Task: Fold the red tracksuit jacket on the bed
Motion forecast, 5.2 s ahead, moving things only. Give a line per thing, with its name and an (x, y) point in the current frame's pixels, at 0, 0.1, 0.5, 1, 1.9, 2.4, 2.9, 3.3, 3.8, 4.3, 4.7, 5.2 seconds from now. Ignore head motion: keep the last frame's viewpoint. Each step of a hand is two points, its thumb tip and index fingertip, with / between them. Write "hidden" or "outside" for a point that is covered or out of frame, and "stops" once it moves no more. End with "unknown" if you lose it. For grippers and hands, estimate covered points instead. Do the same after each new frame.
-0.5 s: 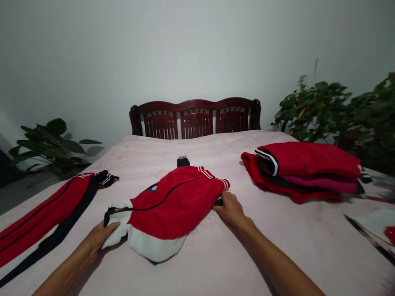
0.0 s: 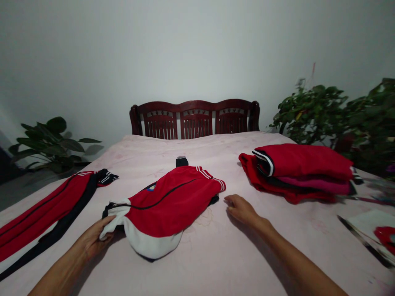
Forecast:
red, white and navy tracksuit jacket: (168, 204) (168, 204) (172, 205) (173, 212) (192, 229) (185, 217) (186, 225) (186, 226) (187, 231) (185, 207) (185, 208) (186, 205)
right hand: (232, 203)/(226, 199) (218, 203)/(212, 196) (243, 173)/(241, 171) (222, 192)/(225, 184) (233, 186)/(229, 183) (227, 176)/(225, 175) (209, 205)/(208, 192) (228, 237)/(221, 222) (253, 287)/(246, 282) (234, 201)/(229, 195) (250, 214)/(236, 202) (246, 181)/(235, 171)

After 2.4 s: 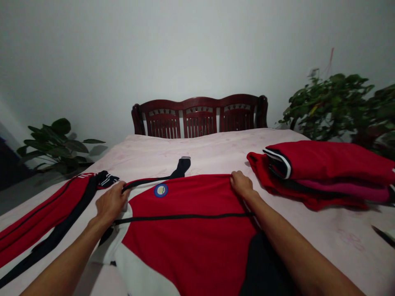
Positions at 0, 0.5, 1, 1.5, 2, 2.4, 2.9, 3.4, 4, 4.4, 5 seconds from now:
red, white and navy tracksuit jacket: (188, 226) (190, 234) (189, 239) (190, 246) (188, 215) (188, 217) (189, 214) (188, 218) (186, 231) (187, 237) (185, 230)
left hand: (131, 189)/(127, 188) (161, 220)/(159, 205) (120, 256)/(130, 239) (115, 273)/(124, 264) (135, 222)/(134, 225) (140, 249)/(148, 230) (120, 217)/(130, 207) (114, 234)/(119, 233) (100, 271)/(102, 275) (150, 249)/(160, 229) (146, 194)/(151, 192)
right hand: (234, 178)/(233, 177) (216, 210)/(214, 196) (240, 255)/(231, 236) outside (245, 208)/(239, 202) (264, 224)/(247, 210) (260, 186)/(246, 175) (266, 251)/(248, 234) (268, 270)/(262, 258) (232, 250)/(218, 225) (235, 228)/(229, 225)

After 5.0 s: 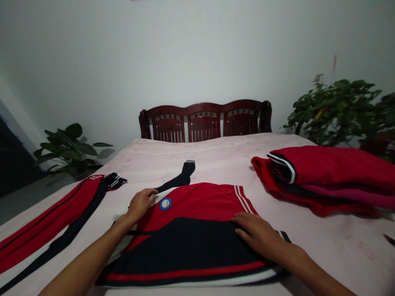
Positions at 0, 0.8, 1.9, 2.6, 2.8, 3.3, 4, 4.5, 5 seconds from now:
red, white and navy tracksuit jacket: (191, 232) (190, 225) (185, 227) (180, 228) (181, 231) (184, 233) (185, 236) (185, 241) (185, 234)
left hand: (154, 195)/(158, 194) (159, 176)/(158, 176) (148, 187)/(148, 185) (153, 207)/(144, 217) (149, 204)/(143, 213) (151, 208)/(141, 213) (152, 207)/(148, 213) stops
right hand: (239, 231)/(233, 228) (194, 210)/(190, 198) (214, 198)/(210, 198) unknown

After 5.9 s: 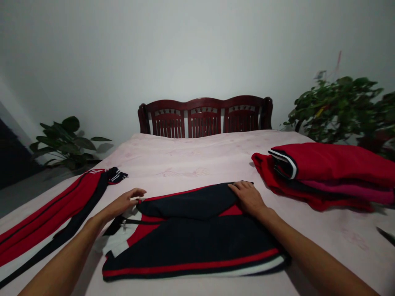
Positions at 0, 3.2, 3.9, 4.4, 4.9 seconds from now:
red, white and navy tracksuit jacket: (191, 229) (167, 231) (177, 235) (190, 232) (185, 234)
left hand: (140, 201)/(146, 193) (195, 205)/(193, 194) (201, 205)/(199, 194) (176, 191)/(179, 192) (181, 221)/(178, 207)
right hand: (241, 195)/(229, 186) (189, 247)/(178, 246) unknown

